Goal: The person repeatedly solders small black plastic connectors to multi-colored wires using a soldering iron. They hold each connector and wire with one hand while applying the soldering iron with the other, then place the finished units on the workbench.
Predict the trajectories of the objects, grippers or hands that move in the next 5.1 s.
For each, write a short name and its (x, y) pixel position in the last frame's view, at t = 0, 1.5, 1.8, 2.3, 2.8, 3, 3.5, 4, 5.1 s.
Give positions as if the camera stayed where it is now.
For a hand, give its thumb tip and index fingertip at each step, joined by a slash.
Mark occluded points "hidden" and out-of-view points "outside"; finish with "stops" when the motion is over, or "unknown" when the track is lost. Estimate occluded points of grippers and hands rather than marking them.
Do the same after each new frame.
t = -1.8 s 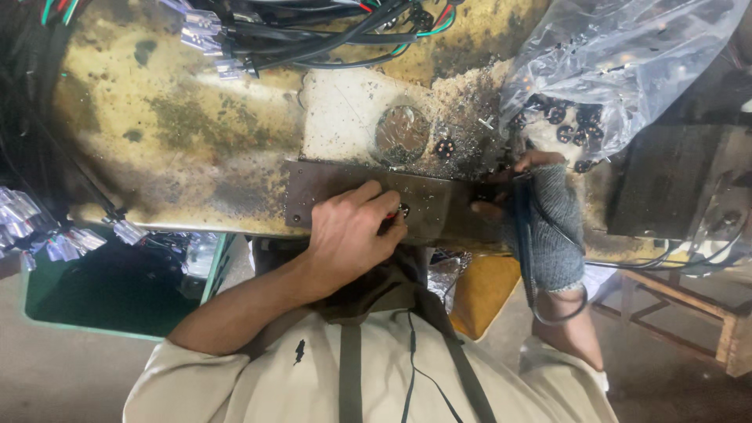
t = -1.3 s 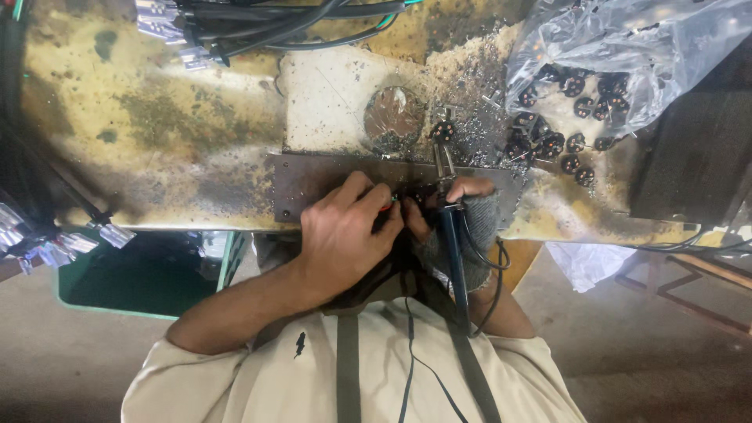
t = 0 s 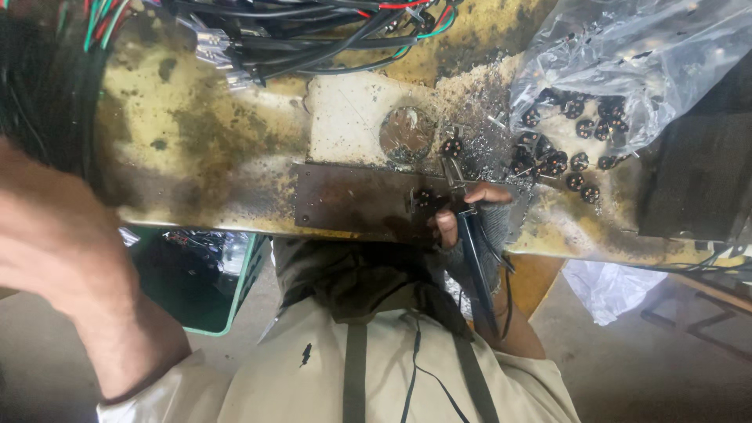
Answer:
blue-handled soldering iron: (470, 241) (470, 241) (465, 239) (459, 245) (445, 251) (453, 254) (465, 286) (476, 283) (473, 289)
black cable with colored wire ends: hidden (397, 207) (387, 212) (374, 173) (388, 199) (384, 217) (393, 221) (395, 223) (399, 222)
left hand: (85, 174)/(80, 149) (400, 211)/(389, 207) (399, 211)/(393, 202) (384, 170)/(377, 167) (398, 198)/(393, 194) (402, 211)/(395, 209) (407, 212)/(399, 214) (407, 216)/(400, 214) (409, 218)/(398, 218)
right hand: (442, 210)/(470, 198) (420, 214)/(426, 213) (421, 207)/(446, 208) (421, 219)/(456, 213) (422, 223)/(424, 216) (424, 230)/(445, 212) (447, 249)/(459, 251) (455, 248)/(464, 251) (460, 259)/(472, 253)

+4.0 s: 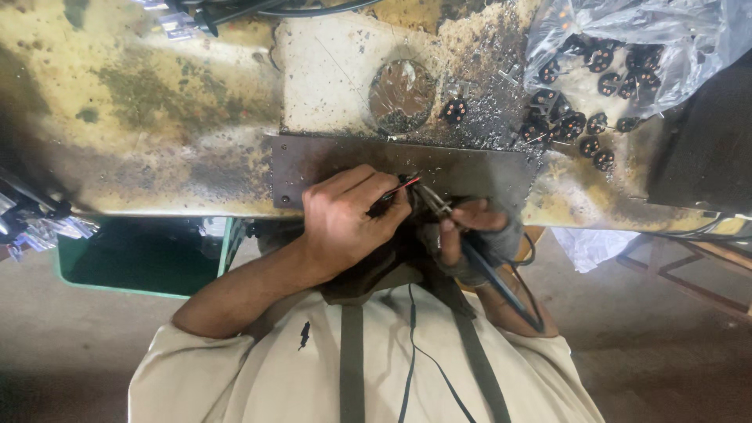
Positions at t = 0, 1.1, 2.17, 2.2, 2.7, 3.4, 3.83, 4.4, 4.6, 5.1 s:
blue-handled soldering iron: (472, 253) (469, 258) (460, 244) (459, 243) (444, 240) (476, 211) (477, 210) (473, 214) (472, 214) (466, 219)
black cable with colored wire ends: (388, 195) (392, 194) (395, 193) (394, 193) (395, 192) (398, 188) (407, 189) (408, 187) (409, 185) (360, 147)
left hand: (401, 187)/(393, 185) (403, 190)/(391, 191) (404, 190)/(391, 191) (404, 191)/(391, 191) (404, 191)/(391, 190) (406, 194)/(394, 184) (393, 195)/(400, 184) (410, 192)/(403, 186) (412, 194)/(406, 187) (378, 131)/(364, 134)
right hand: (451, 216)/(461, 219) (455, 227)/(469, 220) (439, 225)/(455, 215) (435, 227)/(449, 215) (421, 229)/(415, 221) (422, 183)/(469, 177) (430, 186)/(473, 170) (421, 182)/(428, 177) (424, 184)/(450, 177) (414, 188)/(423, 188)

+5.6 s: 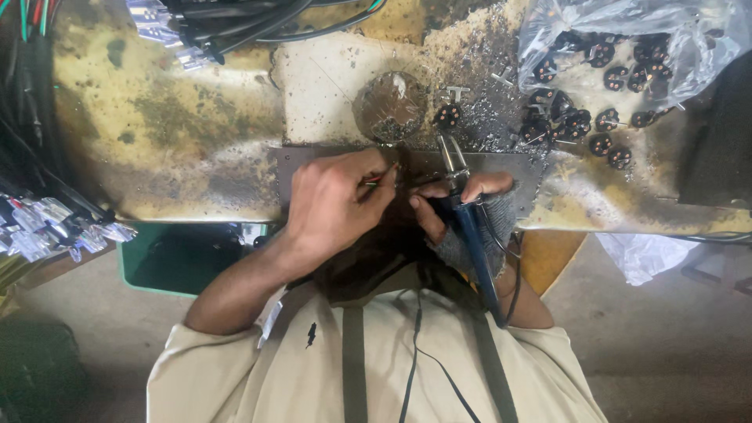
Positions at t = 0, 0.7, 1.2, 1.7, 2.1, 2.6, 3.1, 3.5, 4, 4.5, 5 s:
blue-handled soldering iron: (469, 228) (446, 224) (447, 223) (461, 231) (465, 266) (459, 266) (480, 264) (489, 260) (485, 265) (495, 261) (482, 267)
black cable with colored wire ends: (372, 181) (385, 209) (390, 209) (395, 200) (395, 199) (394, 203) (396, 201) stops
left hand: (390, 171)/(379, 171) (400, 209)/(396, 205) (384, 206)/(385, 190) (394, 202)/(391, 189) (396, 206)/(388, 194) (401, 205)/(390, 197) (399, 204)/(391, 195) stops
right hand: (409, 199)/(425, 189) (406, 212)/(438, 190) (405, 202)/(433, 174) (420, 212)/(464, 177) (458, 222)/(460, 225) (442, 233)/(453, 229) (467, 223)/(474, 218) (468, 225)/(479, 217) (465, 240)/(473, 232) (465, 230)/(476, 225) (459, 236)/(469, 227)

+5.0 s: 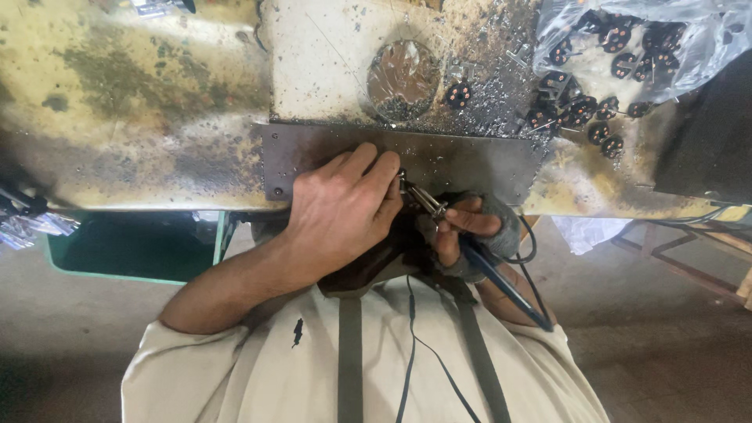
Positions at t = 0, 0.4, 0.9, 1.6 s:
blue-handled soldering iron: (471, 250) (474, 247) (518, 212) (548, 211)
right hand: (449, 219)/(460, 211) (453, 214)/(465, 205) (480, 195)/(496, 176) (499, 175)/(556, 158)

